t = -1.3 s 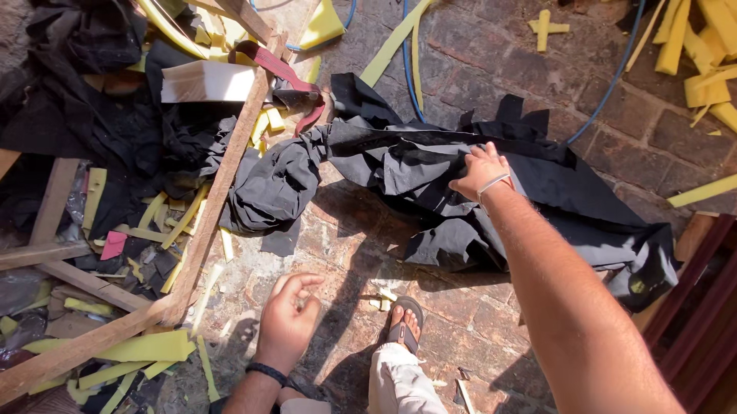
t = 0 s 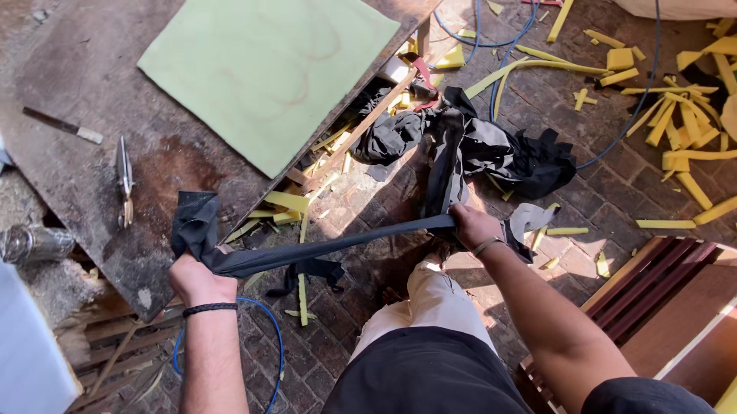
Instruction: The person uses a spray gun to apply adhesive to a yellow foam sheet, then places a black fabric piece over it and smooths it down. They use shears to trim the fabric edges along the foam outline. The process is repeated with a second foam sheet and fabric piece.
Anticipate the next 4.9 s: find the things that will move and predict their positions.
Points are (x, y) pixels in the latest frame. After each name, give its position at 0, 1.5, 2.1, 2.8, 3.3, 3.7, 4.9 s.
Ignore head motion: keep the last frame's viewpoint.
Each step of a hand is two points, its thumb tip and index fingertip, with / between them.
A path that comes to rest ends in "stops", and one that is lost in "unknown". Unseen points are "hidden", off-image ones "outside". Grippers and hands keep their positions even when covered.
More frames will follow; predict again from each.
large black fabric sheet: (447, 173) (417, 211) (384, 198) (347, 221) (383, 176) (451, 131) (381, 219)
black fabric scrap: (322, 247) (323, 299) (392, 230) (344, 288) (376, 289) stops
left hand: (195, 233)/(197, 221) (267, 304)/(263, 319) (350, 210)/(342, 206) (266, 257)/(254, 249) (283, 218)/(275, 211) (269, 224)/(267, 216) (175, 299)/(190, 311)
right hand: (454, 225)/(452, 218) (413, 143)/(418, 135) (344, 205)/(324, 196) (363, 161)/(365, 152) (472, 38)/(472, 40) outside (446, 156)/(466, 142)

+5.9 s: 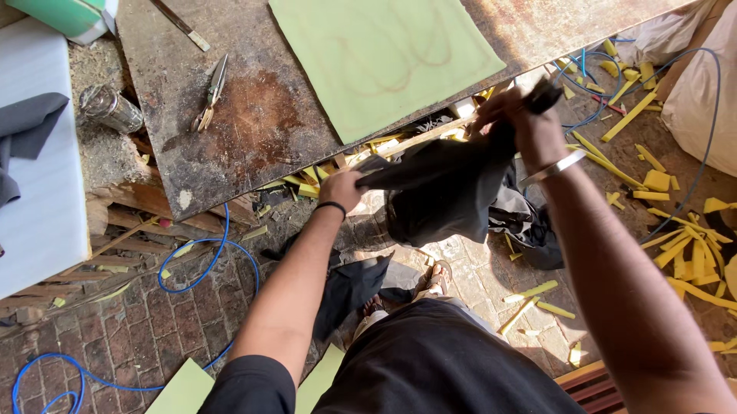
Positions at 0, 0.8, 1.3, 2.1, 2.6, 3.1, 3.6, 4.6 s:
large black fabric sheet: (449, 184) (277, 153) (201, 229) (417, 160) (430, 106) (409, 89) (416, 113) (389, 115)
left hand: (367, 189)/(364, 186) (25, 93)/(29, 77) outside (127, 125)/(119, 120) (157, 84)/(146, 87) (196, 32)/(192, 39) (227, 65)/(223, 70) (289, 160)/(289, 178)
right hand: (510, 89)/(489, 111) (460, 162)/(457, 156) (385, 197)/(391, 184) (673, 64)/(692, 58) outside outside outside (308, 74)/(296, 65)

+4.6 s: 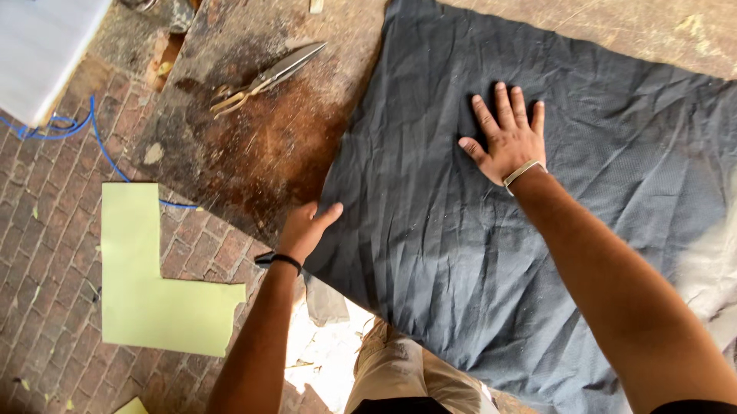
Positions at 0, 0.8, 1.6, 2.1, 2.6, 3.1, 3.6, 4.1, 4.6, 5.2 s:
large black fabric sheet: (530, 201) (545, 208) (548, 221) (534, 224) (539, 223) (556, 223) (556, 223) (533, 236) (530, 228) (525, 219)
left hand: (335, 209)/(316, 224) (397, 207)/(395, 177) (461, 236)/(476, 196) (487, 254)/(507, 220) (505, 309)/(535, 279) (476, 334)/(506, 311) (372, 206)/(369, 174) (380, 54)/(365, 45) (392, 57)/(390, 34) (352, 17)/(346, 10)
right hand: (457, 140)/(474, 97) (489, 181)/(520, 140) (609, 401)/outside (604, 403)/outside outside (571, 309)/(620, 293) (496, 252)/(537, 229) (421, 170)/(458, 141) (334, 193)/(359, 152) (368, 43)/(391, 7)

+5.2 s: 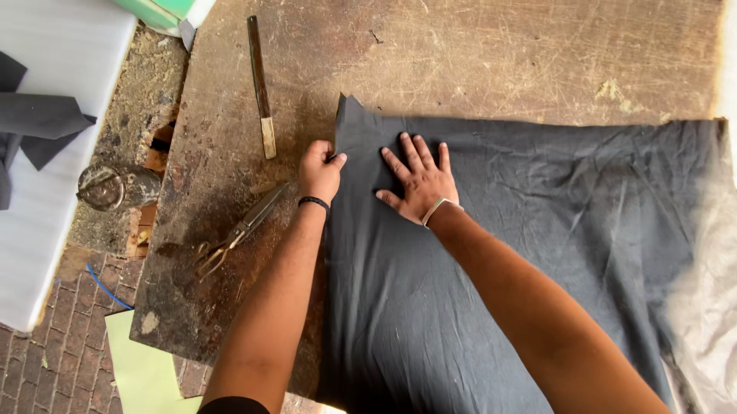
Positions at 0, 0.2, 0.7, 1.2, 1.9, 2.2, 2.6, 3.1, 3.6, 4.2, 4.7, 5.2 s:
large black fabric sheet: (553, 270) (561, 277) (561, 277) (561, 277) (568, 290) (582, 304) (581, 297) stops
left hand: (341, 155)/(332, 150) (342, 174)/(335, 162) (403, 197)/(387, 158) (614, 289)/(618, 232) (713, 278)/outside (736, 276)/outside outside (735, 262)/outside outside outside/(428, 405) (442, 253)/(428, 210) (475, 175)/(466, 130)
right hand: (375, 195)/(385, 150) (371, 180)/(379, 136) (415, 219)/(427, 175) (668, 231)/(718, 193) outside outside outside outside outside outside (482, 299)/(515, 254) (492, 194)/(523, 149)

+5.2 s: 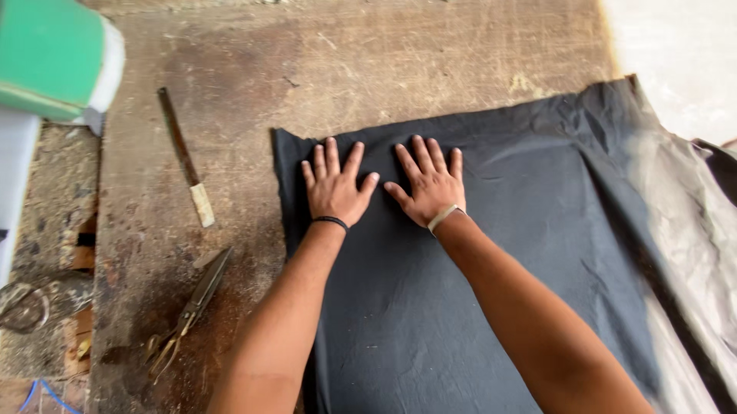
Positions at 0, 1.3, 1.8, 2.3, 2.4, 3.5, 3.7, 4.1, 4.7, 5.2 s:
metal shears with brass handles: (190, 316) (190, 316) (190, 316) (190, 316) (190, 316) outside outside outside outside outside
left hand: (374, 180)/(356, 146) outside outside outside (187, 356)/(184, 336) outside outside/(311, 411) outside outside outside
right hand: (387, 190)/(403, 149) outside/(599, 406) outside (245, 343)/(271, 296) (247, 340)/(272, 293) outside outside outside outside outside

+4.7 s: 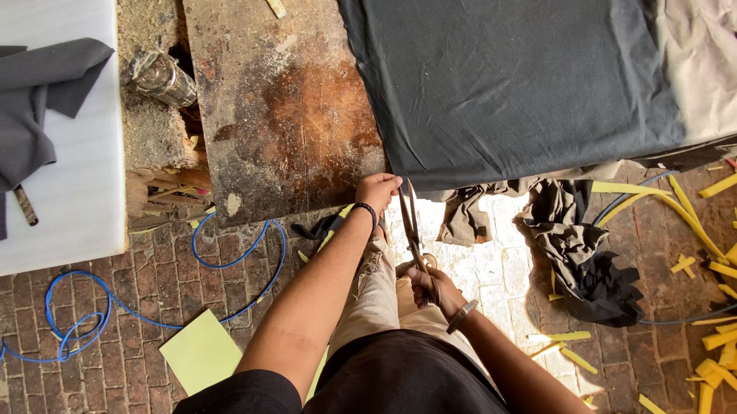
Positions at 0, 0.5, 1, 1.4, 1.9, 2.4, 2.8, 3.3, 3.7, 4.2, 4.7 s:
metal shears with brass handles: (415, 241) (412, 219) (404, 155) (391, 114) (385, 106) (379, 90) (358, 39) outside (516, 86) (686, 255) (660, 209)
narrow black fabric edge strip: hidden hidden hidden hidden hidden hidden hidden (369, 110) (371, 16) outside hidden
left hand: (400, 180)/(399, 182) (400, 187)/(398, 190) (393, 217)/(390, 213) (383, 218)/(380, 215) (368, 114)/(360, 75) (363, 112)/(363, 82) (372, 111)/(360, 75) (369, 105)/(361, 85) (387, 36)/(387, 36) outside (635, 155)/(652, 128)
right hand: (410, 269)/(411, 281) (407, 241)/(412, 257) (396, 171)/(404, 193) (379, 127)/(392, 148) (376, 124)/(389, 146) (370, 110)/(383, 131) (349, 48)/(362, 75) outside/(346, 14) (498, 103)/(498, 126) (669, 259)/(662, 276) (676, 227)/(668, 252)

